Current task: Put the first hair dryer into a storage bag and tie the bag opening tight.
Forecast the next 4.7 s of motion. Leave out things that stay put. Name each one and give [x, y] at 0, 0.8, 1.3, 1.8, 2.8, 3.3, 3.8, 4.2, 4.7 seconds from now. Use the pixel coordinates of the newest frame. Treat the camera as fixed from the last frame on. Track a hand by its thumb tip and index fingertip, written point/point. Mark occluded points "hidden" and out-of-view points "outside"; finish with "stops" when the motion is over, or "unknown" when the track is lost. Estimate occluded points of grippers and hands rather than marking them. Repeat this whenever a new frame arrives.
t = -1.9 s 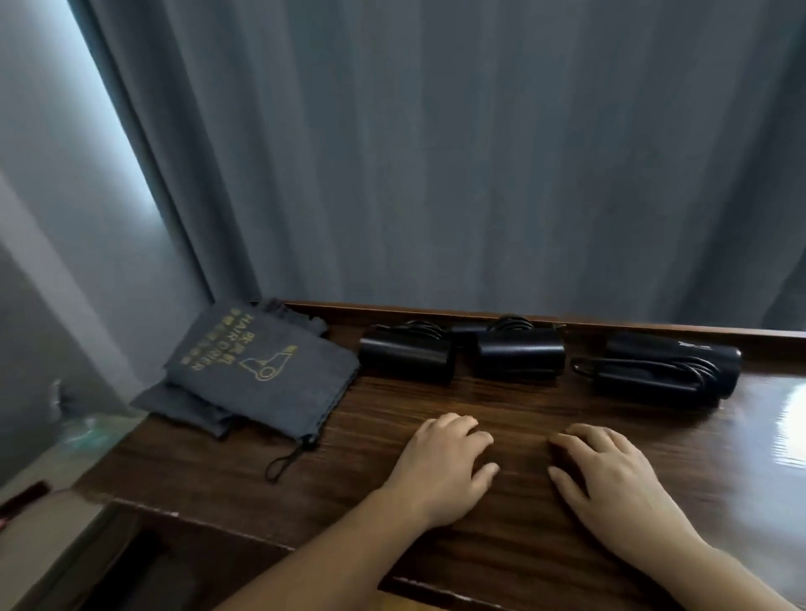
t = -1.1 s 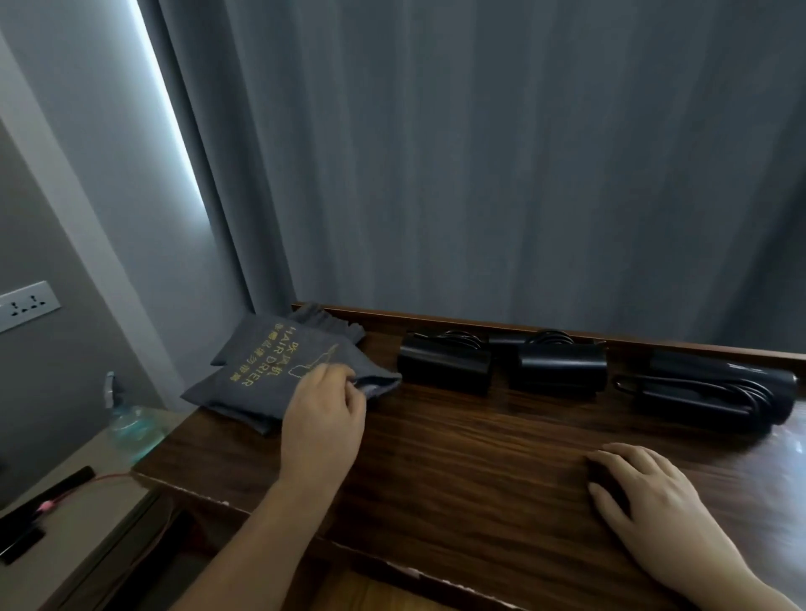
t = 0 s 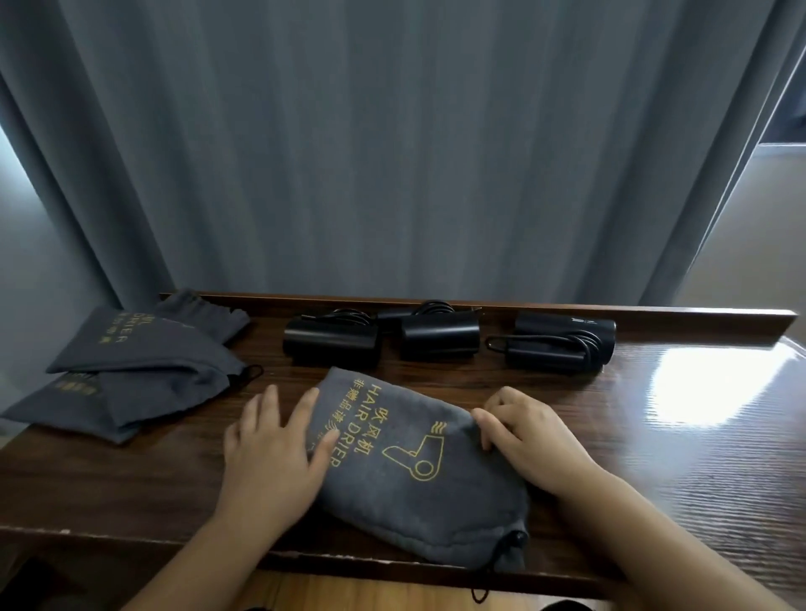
gray drawstring bag with yellow print: [416, 464] [419, 354] [420, 359] [407, 359] [390, 359] stops
black hair dryer with wrapped cord: [560, 343] [560, 343] [560, 343] [560, 343] [543, 394] [539, 403] [537, 399] [538, 394] [531, 401]
left hand: [334, 424]/[316, 387] [389, 353]/[387, 317] [386, 428]/[403, 407] [389, 426]/[393, 404] [385, 420]/[367, 394] [491, 437]/[479, 414] [527, 401]/[522, 386] [508, 396]/[511, 374] [490, 390]/[500, 383]
right hand: [477, 413]/[490, 450] [449, 410]/[456, 358] [473, 419]/[460, 388] [466, 425]/[447, 398] [533, 431]/[541, 360] [552, 442]/[566, 378] [535, 441]/[572, 381] [567, 411]/[547, 386] [584, 428]/[530, 393]

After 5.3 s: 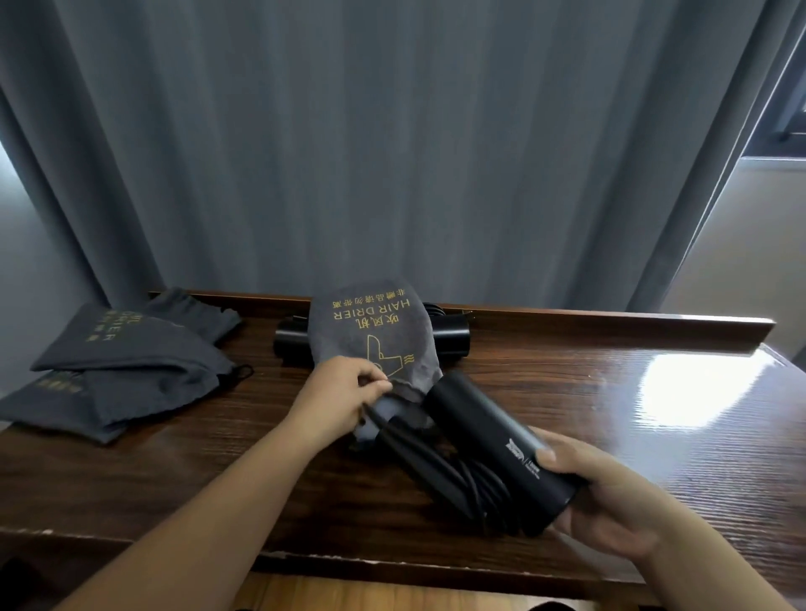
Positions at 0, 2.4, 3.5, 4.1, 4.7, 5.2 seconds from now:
gray drawstring bag with yellow print: [378, 348] [440, 389] [438, 400] [434, 397] [421, 404] [417, 320]
left hand: [388, 384]/[390, 388] [434, 450]/[462, 395] [401, 487]/[414, 440] [425, 508]/[416, 407] [380, 368]/[364, 379] [323, 191]/[320, 219]
right hand: [531, 464]/[482, 431] [461, 429]/[450, 404] [505, 471]/[538, 473] [473, 499]/[488, 399] [458, 398]/[494, 410] [491, 191]/[495, 228]

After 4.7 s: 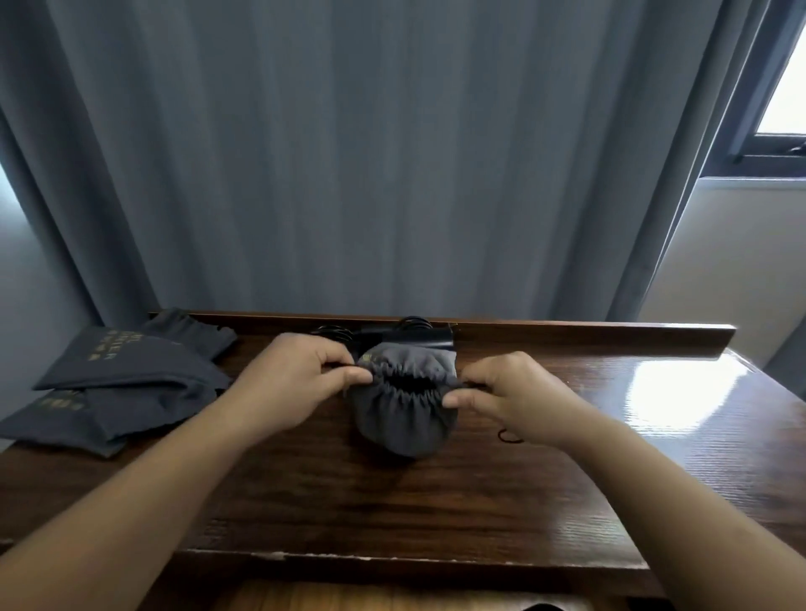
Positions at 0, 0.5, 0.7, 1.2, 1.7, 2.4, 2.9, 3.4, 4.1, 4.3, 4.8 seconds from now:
gray drawstring bag with yellow print: [405, 403] [403, 331] [394, 337] [406, 298] [411, 456] [398, 416] [396, 431] [397, 431] [391, 401] [391, 403] [389, 438]
left hand: [370, 374]/[355, 385] [316, 218]/[314, 241] [323, 193]/[323, 220] [331, 185]/[336, 211] [365, 396]/[359, 430] [349, 428]/[359, 438] [419, 535]/[387, 503] [402, 497]/[407, 520] [379, 444]/[376, 467] [378, 448]/[372, 468] [360, 515]/[354, 535]
right hand: [440, 399]/[474, 411] [464, 215]/[469, 247] [478, 189]/[477, 223] [485, 185]/[478, 221] [466, 411]/[474, 451] [461, 413]/[459, 438] [443, 474]/[454, 482] [452, 521]/[463, 488] [398, 461]/[407, 441] [396, 469]/[408, 446] [442, 516]/[466, 519]

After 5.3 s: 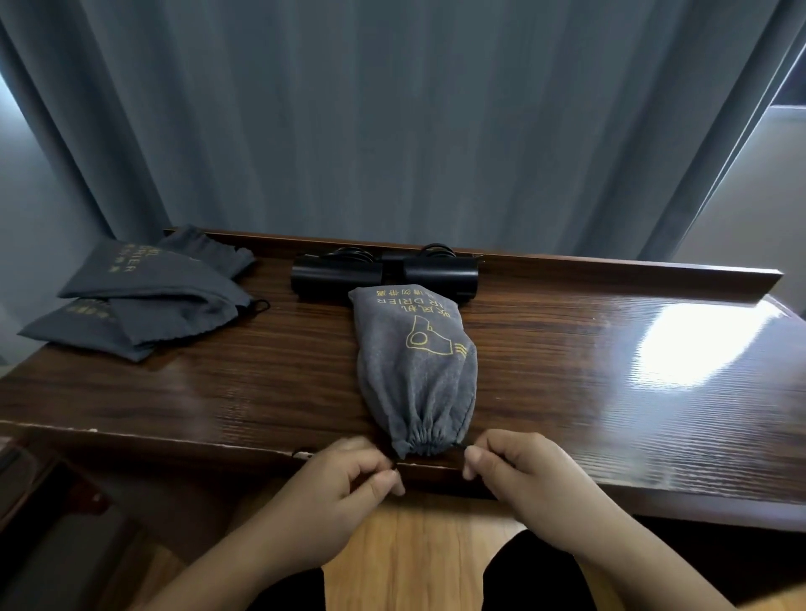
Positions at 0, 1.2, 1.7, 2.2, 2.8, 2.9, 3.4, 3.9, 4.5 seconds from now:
left hand: [398, 475]/[406, 487] [406, 468]/[421, 478] [414, 475]/[419, 492] [413, 488]/[429, 498] [407, 489]/[425, 496] [408, 490]/[425, 496] [408, 497]/[409, 493] [425, 494]/[418, 468] [416, 454]/[431, 472]
right hand: [466, 450]/[472, 485] [475, 477]/[478, 463] [454, 460]/[418, 457] [452, 481]/[427, 493] [487, 483]/[463, 492] [473, 511]/[433, 468] [461, 493]/[469, 506] [433, 492]/[463, 455] [424, 477]/[443, 423]

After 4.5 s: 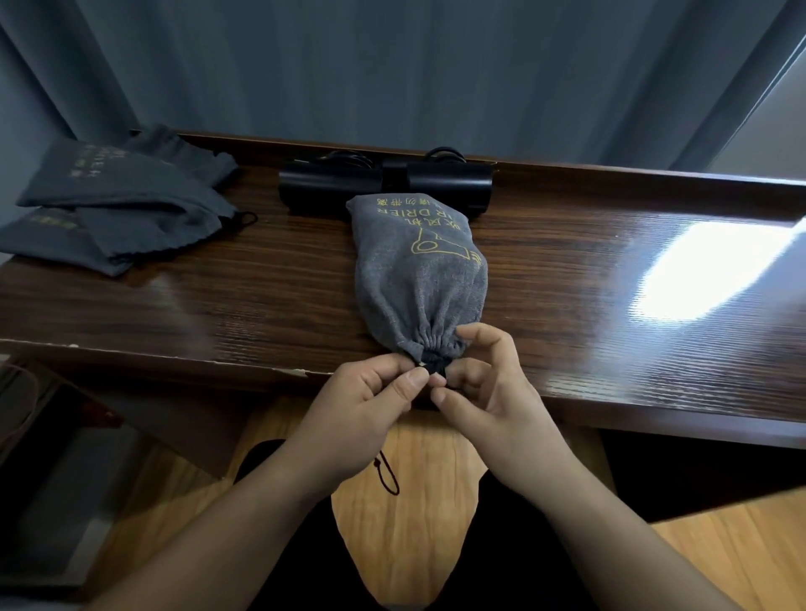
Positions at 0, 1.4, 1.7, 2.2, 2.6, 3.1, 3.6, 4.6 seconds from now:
left hand: [420, 371]/[436, 388] [416, 401]/[424, 412] [420, 393]/[428, 399] [425, 394]/[433, 397] [426, 394]/[423, 393] [435, 405]/[432, 402] [410, 391]/[420, 380] [409, 386]/[420, 383]
right hand: [428, 393]/[451, 339] [457, 376]/[455, 404] [442, 418]/[435, 434] [432, 430]/[440, 380] [451, 405]/[462, 414] [441, 387]/[435, 397] [434, 389]/[427, 400] [453, 388]/[453, 387]

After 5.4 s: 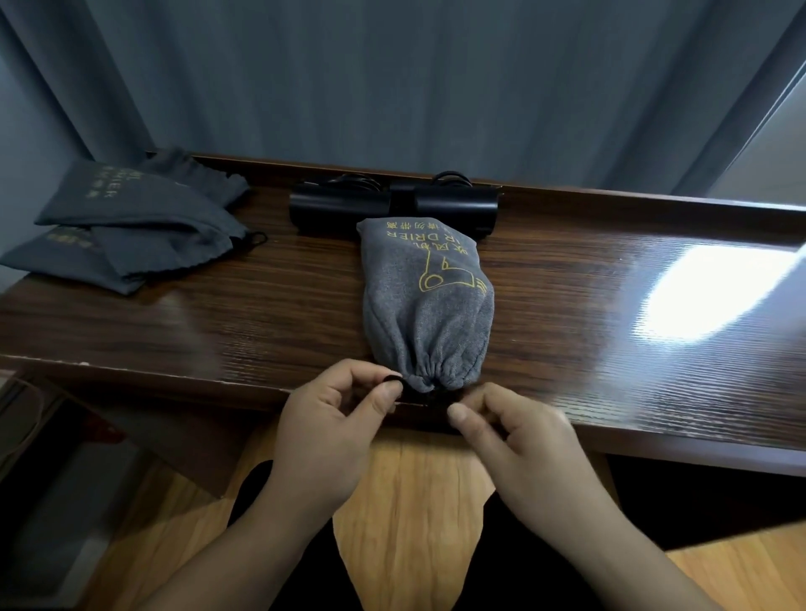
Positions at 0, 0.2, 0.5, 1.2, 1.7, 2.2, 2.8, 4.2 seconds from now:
left hand: [394, 383]/[400, 371] [372, 370]/[385, 366] [356, 361]/[370, 358] [441, 345]/[460, 347] [452, 379]/[452, 399] [425, 358]/[442, 311] [427, 359]/[442, 318] [431, 391]/[432, 374]
right hand: [451, 409]/[462, 426] [485, 384]/[497, 420] [497, 377]/[510, 417] [480, 420]/[494, 427] [439, 329]/[446, 351] [433, 377]/[433, 362] [445, 384]/[436, 354] [444, 384]/[447, 399]

